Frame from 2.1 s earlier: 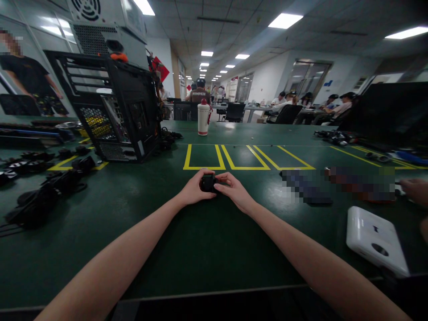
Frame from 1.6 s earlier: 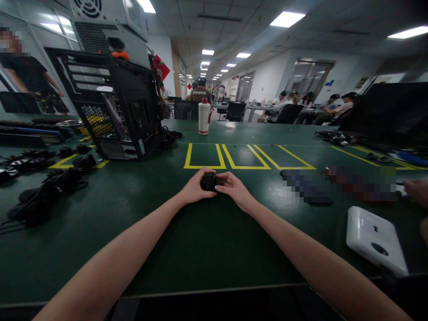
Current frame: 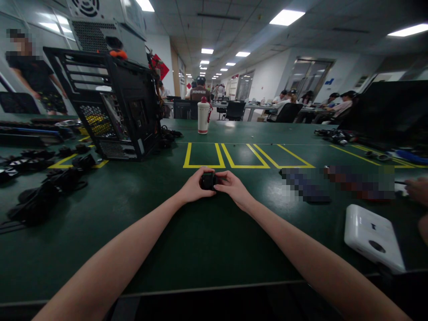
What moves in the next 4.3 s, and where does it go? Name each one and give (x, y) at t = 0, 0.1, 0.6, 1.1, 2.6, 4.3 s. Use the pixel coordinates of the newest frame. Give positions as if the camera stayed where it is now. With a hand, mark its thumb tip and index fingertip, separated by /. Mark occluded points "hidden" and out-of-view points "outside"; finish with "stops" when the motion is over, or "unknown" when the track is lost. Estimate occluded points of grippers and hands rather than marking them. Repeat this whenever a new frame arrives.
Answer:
small black device: (207, 181) (207, 181) (207, 181) (208, 181) (199, 222) (120, 217)
left hand: (214, 193)/(214, 173) (214, 193)/(214, 172) (214, 193)/(214, 172) (214, 193)/(215, 173) (207, 238)/(210, 207) (124, 226)/(131, 209)
right hand: (215, 187)/(217, 177) (216, 188)/(218, 177) (215, 189)/(216, 177) (216, 186)/(216, 176) (256, 241)/(247, 217) (242, 237)/(230, 220)

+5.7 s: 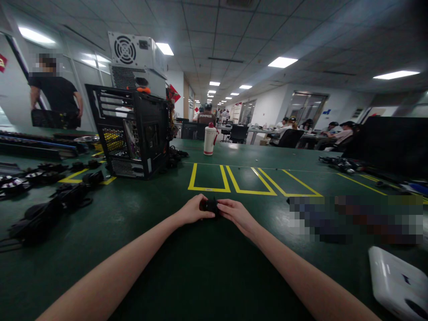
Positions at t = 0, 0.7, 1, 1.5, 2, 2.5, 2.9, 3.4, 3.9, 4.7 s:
left hand: (214, 216)/(209, 204) (214, 207)/(211, 204) (214, 212)/(213, 203) (218, 222)/(217, 193) (218, 222)/(219, 197) stops
right hand: (219, 205)/(216, 201) (220, 210)/(217, 199) (223, 208)/(220, 199) (222, 215)/(220, 201) stops

